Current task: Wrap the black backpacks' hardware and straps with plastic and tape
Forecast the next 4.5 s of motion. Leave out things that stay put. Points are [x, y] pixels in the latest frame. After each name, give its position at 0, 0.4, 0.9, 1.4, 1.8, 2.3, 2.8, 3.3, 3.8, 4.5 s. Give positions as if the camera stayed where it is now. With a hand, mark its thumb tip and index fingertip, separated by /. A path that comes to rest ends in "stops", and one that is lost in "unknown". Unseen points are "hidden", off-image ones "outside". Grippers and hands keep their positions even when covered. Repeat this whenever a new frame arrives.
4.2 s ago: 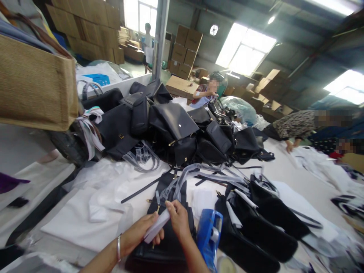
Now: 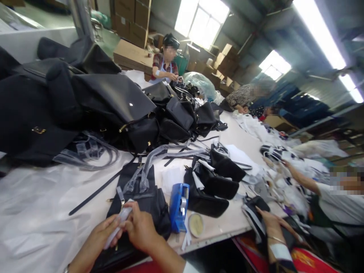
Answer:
black backpack with gold zipper: [143, 209] [143, 209] [143, 209] [141, 224] [142, 218] [133, 207] stops
white wrapping sheet: [117, 226] [108, 224] [112, 228] [113, 219] [112, 218] stops
left hand: [123, 217]/[124, 225] [117, 220]/[114, 225] [125, 217]/[120, 232] [125, 214]/[112, 226] [126, 213]/[111, 224] [122, 195]/[121, 191] [175, 173]/[175, 164] [172, 172]/[173, 169] [173, 172]/[174, 166] [172, 170]/[172, 172]
right hand: [125, 224]/[125, 206] [117, 223]/[117, 211] [125, 224]/[121, 216] [166, 211]/[161, 209] [182, 220]/[178, 221] [193, 174]/[191, 176] [186, 169]/[184, 168] [184, 166]/[182, 167] [180, 169]/[180, 169] [177, 171]/[175, 169]

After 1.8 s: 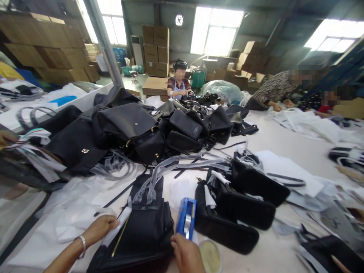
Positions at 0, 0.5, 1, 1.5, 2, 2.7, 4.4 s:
black backpack with gold zipper: [142, 231] [142, 218] stops
white wrapping sheet: hidden hidden hidden [184, 186] [182, 184] [179, 184] [197, 174]
left hand: [122, 222]/[109, 229] [121, 203]/[124, 199] [179, 185]/[180, 176] [178, 185]/[180, 181] [177, 184]/[179, 178] [176, 183]/[177, 184] [176, 192]/[175, 181]
right hand: [175, 242]/[171, 242] [195, 187]/[195, 189] [193, 181]/[192, 180] [191, 178]/[190, 179] [186, 181]/[185, 182] [182, 183]/[181, 181] [204, 170]/[203, 173]

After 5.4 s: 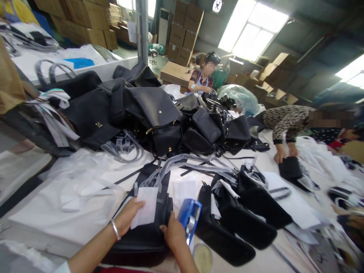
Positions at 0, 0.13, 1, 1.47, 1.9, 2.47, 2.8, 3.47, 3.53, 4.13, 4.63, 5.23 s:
black backpack with gold zipper: [146, 231] [145, 231] [141, 215] stops
white wrapping sheet: [145, 206] [146, 206] [156, 215] [164, 216] [167, 219] [169, 220] [170, 219] [172, 218] [173, 219] [173, 217] [178, 219] [180, 219]
left hand: [148, 202]/[150, 198] [148, 204]/[151, 200] [160, 216]/[165, 212] [167, 220]/[174, 211] [175, 220]/[180, 213] [177, 219]/[179, 217] [178, 214]/[180, 210] [180, 210]/[179, 221] [180, 212]/[180, 222] [180, 217]/[180, 218] [180, 221]/[179, 218] [186, 224]/[181, 223]

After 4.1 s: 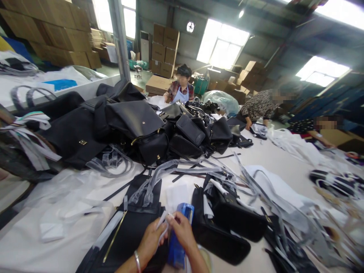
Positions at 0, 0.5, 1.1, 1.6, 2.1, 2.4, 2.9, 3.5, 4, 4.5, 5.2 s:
white wrapping sheet: [163, 224] [169, 226] [170, 224] [169, 229] [172, 229] [173, 229] [173, 237] [160, 240] [161, 240] [161, 239] [163, 237]
left hand: [169, 222]/[171, 224] [170, 227]/[170, 224] [175, 228]/[171, 228] [174, 227]/[172, 230] [170, 229]/[173, 231] [166, 234]/[175, 229] [177, 232]/[179, 231] [171, 223]/[170, 233] [171, 225]/[170, 233] stops
right hand: [169, 217]/[170, 223] [172, 222]/[173, 223] [174, 231]/[173, 222] [174, 223]/[174, 227] [173, 222]/[176, 227] [175, 222]/[176, 227] [180, 228]/[179, 231] [187, 253]/[185, 260] [183, 265]/outside [181, 268]/outside [175, 232]/[170, 235]

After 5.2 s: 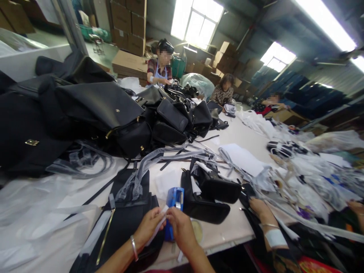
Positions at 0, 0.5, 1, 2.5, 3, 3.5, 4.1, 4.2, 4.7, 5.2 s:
white wrapping sheet: [158, 224] [150, 226] [150, 226] [152, 220] [153, 222] [155, 223] [155, 222] [156, 223] [158, 223] [159, 225]
strip of clear tape: hidden hidden hidden hidden hidden hidden [181, 240] [181, 241] [178, 231] hidden
left hand: [167, 212]/[166, 218] [160, 207]/[162, 212] [160, 208]/[162, 211] [154, 221]/[159, 219] [156, 221]/[156, 224] [159, 222]/[157, 228] [159, 222]/[158, 228] [158, 222]/[158, 228] [160, 222]/[159, 231] [160, 237]/[165, 225]
right hand: [169, 217]/[165, 220] [164, 209]/[161, 202] [170, 204]/[165, 204] [156, 224]/[153, 222] [157, 247]/[161, 224] [181, 230]/[180, 237] [179, 245]/[180, 253] [179, 244]/[180, 252] [175, 245]/[172, 250] [162, 235]/[158, 241]

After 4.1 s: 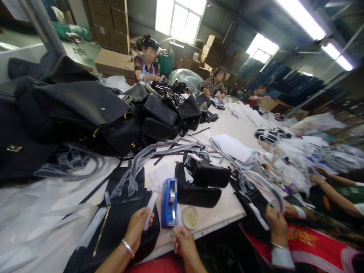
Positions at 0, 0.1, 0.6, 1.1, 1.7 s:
strip of clear tape: [177, 223] [177, 223] [172, 214] hidden hidden
left hand: [153, 208]/[153, 214] [153, 208]/[153, 214] [154, 207]/[155, 217] [155, 221]/[160, 211] [156, 211]/[159, 211]
right hand: [175, 227]/[176, 235] [175, 226]/[176, 234] [170, 226]/[167, 231] [156, 219]/[153, 224] [157, 217]/[155, 209]

